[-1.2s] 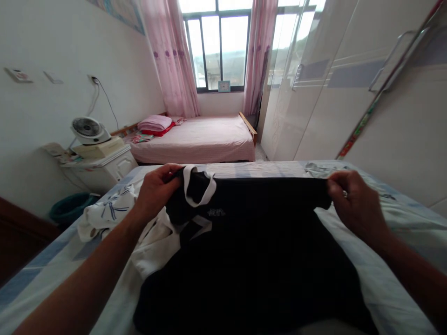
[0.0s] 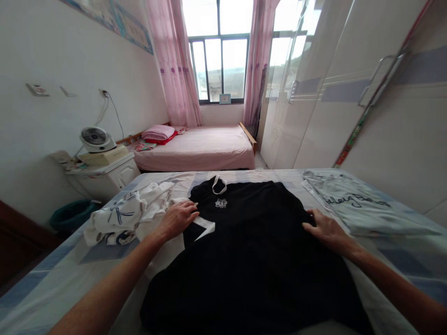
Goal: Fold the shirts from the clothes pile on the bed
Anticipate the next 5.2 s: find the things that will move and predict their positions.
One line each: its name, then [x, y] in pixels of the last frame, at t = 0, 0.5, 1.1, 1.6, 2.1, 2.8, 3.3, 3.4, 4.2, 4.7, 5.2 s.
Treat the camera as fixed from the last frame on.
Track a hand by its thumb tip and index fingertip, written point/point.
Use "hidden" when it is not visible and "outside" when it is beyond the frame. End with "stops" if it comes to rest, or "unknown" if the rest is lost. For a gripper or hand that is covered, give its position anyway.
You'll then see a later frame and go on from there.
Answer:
black polo shirt with white collar: [255, 251] [255, 251] [253, 233] [252, 226] [256, 227] [255, 223] [252, 198] [252, 197] [247, 226] [243, 228] [245, 230]
left hand: [198, 212]/[199, 209] [192, 188]/[193, 190] [200, 169]/[201, 171] [214, 182]/[211, 173] [206, 204]/[208, 201] [190, 255]/[204, 244] [179, 190]/[189, 182] [179, 193]/[188, 188] [265, 230]/[264, 237] [237, 232]/[242, 229] [215, 235]/[219, 226]
right hand: [306, 220]/[306, 211] [299, 195]/[301, 196] [283, 172]/[283, 169] [267, 178]/[267, 169] [306, 196]/[306, 200] [334, 253]/[326, 250] [341, 168]/[333, 167] [348, 167]/[339, 167] [306, 217]/[305, 225] [273, 209]/[285, 220] [325, 221]/[321, 224]

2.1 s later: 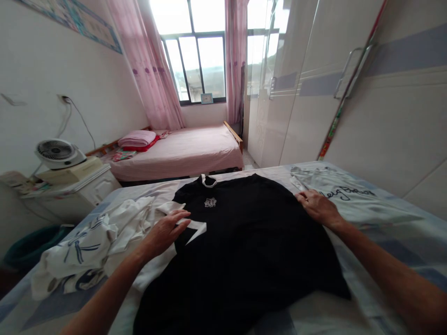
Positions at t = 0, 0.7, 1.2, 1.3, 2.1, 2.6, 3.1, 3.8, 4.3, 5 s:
black polo shirt with white collar: [248, 237] [246, 235] [239, 211] [238, 211] [238, 240] [235, 240] [237, 241] [241, 240] [249, 248] [251, 252]
left hand: [189, 221]/[192, 215] [169, 296]/[188, 275] [145, 217]/[159, 203] [145, 221]/[159, 212] [258, 243]/[258, 250] [226, 251]/[232, 245] [202, 257]/[207, 244] outside/[201, 312] outside [209, 287]/[218, 271]
right hand: [296, 194]/[296, 198] [332, 258]/[323, 254] [330, 167]/[321, 165] [338, 166]/[328, 165] [299, 221]/[298, 229] [264, 215]/[278, 225] [317, 221]/[314, 224] [311, 251]/[305, 243] [350, 284]/[332, 271] [330, 265]/[323, 256]

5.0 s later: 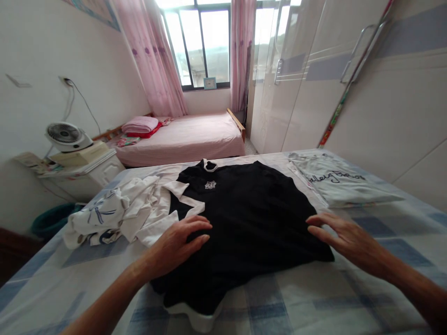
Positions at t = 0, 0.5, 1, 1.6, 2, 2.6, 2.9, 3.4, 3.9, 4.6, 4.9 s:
left hand: [207, 239]/[215, 231] [217, 227]/[223, 217] [208, 191]/[209, 184] stops
right hand: [310, 230]/[307, 225] [316, 201]/[315, 205] [299, 187]/[299, 186] [285, 173]/[288, 174] [286, 167]/[286, 166] unknown

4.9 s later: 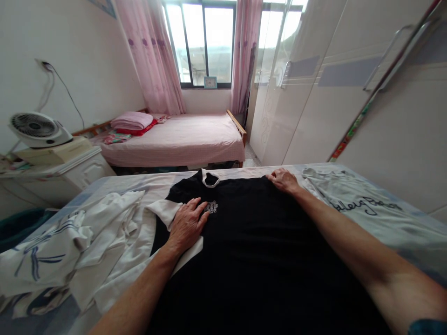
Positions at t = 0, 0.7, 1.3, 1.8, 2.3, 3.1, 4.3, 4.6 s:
black polo shirt with white collar: [255, 251] [250, 252] [250, 252] [248, 245] [250, 245] [247, 242] [255, 242] [254, 246]
left hand: [207, 212]/[208, 204] [206, 211]/[205, 201] [213, 208]/[212, 199] [188, 189]/[189, 185] [208, 176]/[212, 175] [203, 194]/[204, 188] [164, 195]/[165, 200] [174, 198]/[168, 201]
right hand: [269, 177]/[273, 179] [249, 200]/[248, 186] [229, 217]/[223, 202] [267, 187]/[270, 179] [267, 187]/[269, 179] [266, 188]/[267, 179] [290, 189]/[291, 192] unknown

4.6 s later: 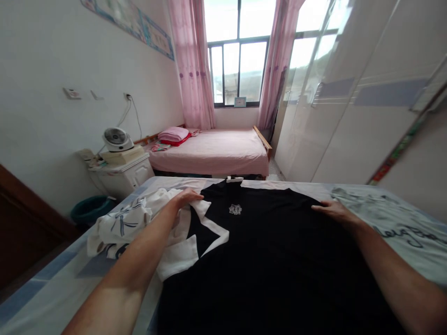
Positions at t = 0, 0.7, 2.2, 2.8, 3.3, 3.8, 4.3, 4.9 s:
black polo shirt with white collar: [272, 256] [272, 259] [262, 213] [269, 233] [269, 231] [269, 231] [268, 234] [269, 236]
left hand: [206, 197]/[201, 200] [202, 197]/[205, 192] [183, 233]/[182, 231] [193, 264]/[198, 254] [218, 261]/[219, 237] [232, 205]/[235, 204] [245, 190]/[246, 182] [243, 181]/[242, 180]

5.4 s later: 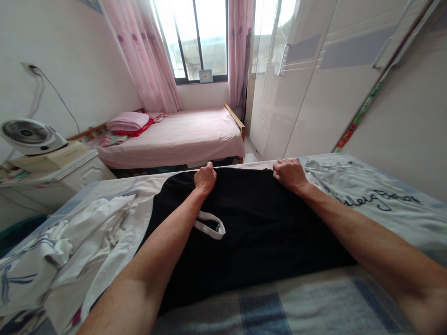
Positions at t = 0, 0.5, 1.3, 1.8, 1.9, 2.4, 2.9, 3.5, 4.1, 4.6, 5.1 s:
left hand: [212, 171]/[211, 169] [215, 172]/[213, 167] [239, 211]/[235, 193] unknown
right hand: [276, 171]/[276, 171] [274, 170]/[274, 167] [295, 187]/[297, 187] [285, 188]/[284, 192] [286, 182]/[286, 190] [282, 171]/[280, 174] [275, 169]/[279, 175] [274, 168]/[270, 162] [269, 169]/[267, 161] [283, 194]/[283, 182] [254, 202]/[250, 189]

